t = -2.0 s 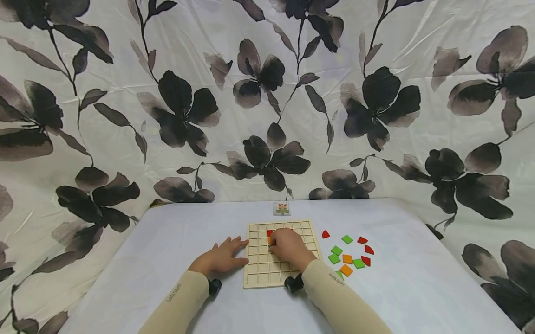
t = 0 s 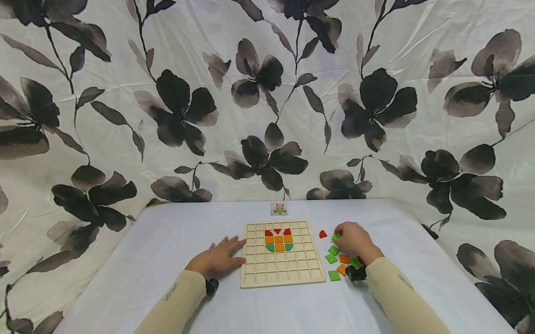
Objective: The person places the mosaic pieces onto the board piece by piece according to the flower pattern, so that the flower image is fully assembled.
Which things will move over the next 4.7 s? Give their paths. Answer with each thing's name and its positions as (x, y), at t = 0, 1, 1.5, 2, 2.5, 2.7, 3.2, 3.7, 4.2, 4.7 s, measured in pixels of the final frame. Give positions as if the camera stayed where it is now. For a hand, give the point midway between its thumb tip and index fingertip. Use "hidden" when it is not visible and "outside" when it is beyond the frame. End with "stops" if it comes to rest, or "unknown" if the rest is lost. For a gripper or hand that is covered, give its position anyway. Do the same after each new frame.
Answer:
green square tile: (336, 237) (285, 255) (281, 256) stops
red quarter-circle tile: (323, 234) (323, 234) (323, 234) (323, 234) (323, 234) (323, 234) (323, 236) (318, 238) (295, 248) (291, 256)
right hand: (326, 238) (276, 254) (272, 256) (275, 252) (301, 234) (310, 232) (315, 234) (310, 234) (286, 244) (280, 250)

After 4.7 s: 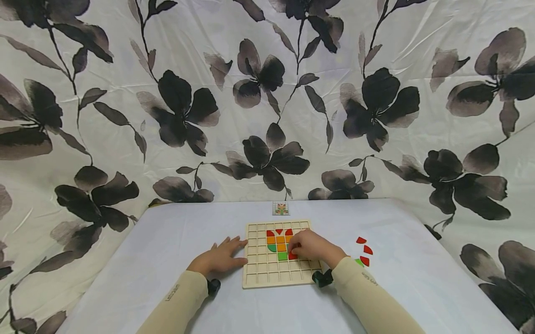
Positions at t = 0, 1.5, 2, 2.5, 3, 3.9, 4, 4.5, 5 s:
red quarter-circle tile: (368, 250) hidden (365, 249) (355, 245) (325, 240) (275, 251) (273, 253) (271, 257) (272, 258)
right hand: (282, 251) (338, 240) (358, 251) (346, 246) (318, 239) (268, 250) (266, 251) stops

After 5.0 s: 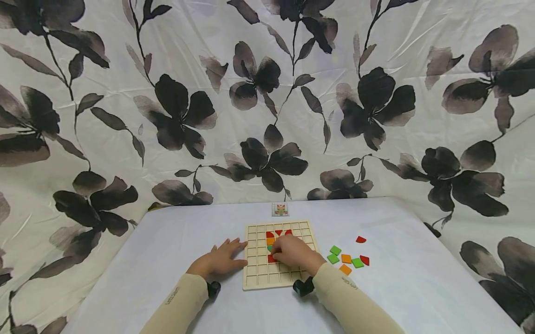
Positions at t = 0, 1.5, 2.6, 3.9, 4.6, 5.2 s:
green square tile: (335, 250) (334, 251) (306, 248) (302, 255) stops
right hand: (265, 255) (326, 250) (296, 251) (296, 252) (321, 255) (325, 259)

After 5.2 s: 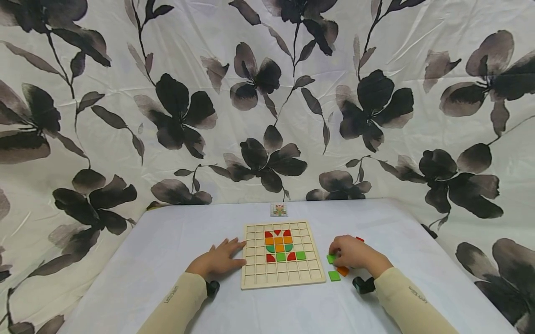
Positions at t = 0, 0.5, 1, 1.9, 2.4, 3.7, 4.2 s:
green square tile: (331, 259) (318, 250) (288, 249) (259, 259) stops
right hand: (323, 259) (308, 250) (279, 249) (252, 259) (252, 257) (307, 246) (339, 259)

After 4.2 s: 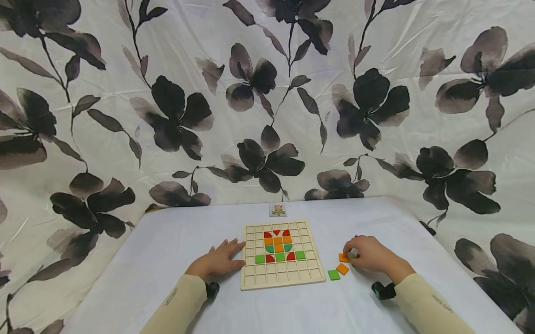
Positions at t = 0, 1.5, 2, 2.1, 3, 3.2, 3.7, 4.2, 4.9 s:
green square tile: (354, 261) (293, 261) (282, 266) stops
orange square tile: (343, 258) (343, 258) (343, 258) (343, 258) hidden hidden (344, 257) (342, 257) (311, 256)
right hand: (338, 258) (283, 261) (274, 268) (274, 268) (301, 255) (316, 252) (335, 259) (333, 258) (300, 257)

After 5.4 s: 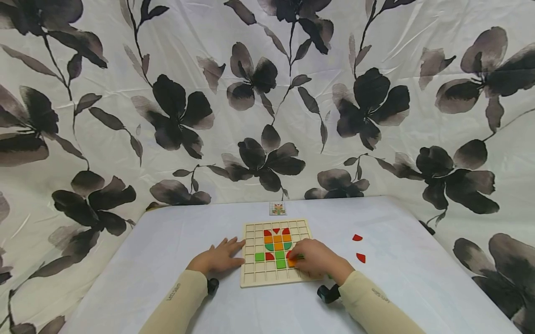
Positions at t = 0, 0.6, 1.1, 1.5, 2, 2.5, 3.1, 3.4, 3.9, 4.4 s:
orange square tile: (342, 268) (342, 268) (342, 268) (342, 268) (342, 268) (330, 258) (296, 258) (281, 263) (271, 265) (270, 265)
right hand: (283, 261) (279, 263) (289, 260) (317, 260) (333, 267) (320, 258) (286, 258) (273, 263) (263, 267) (262, 266)

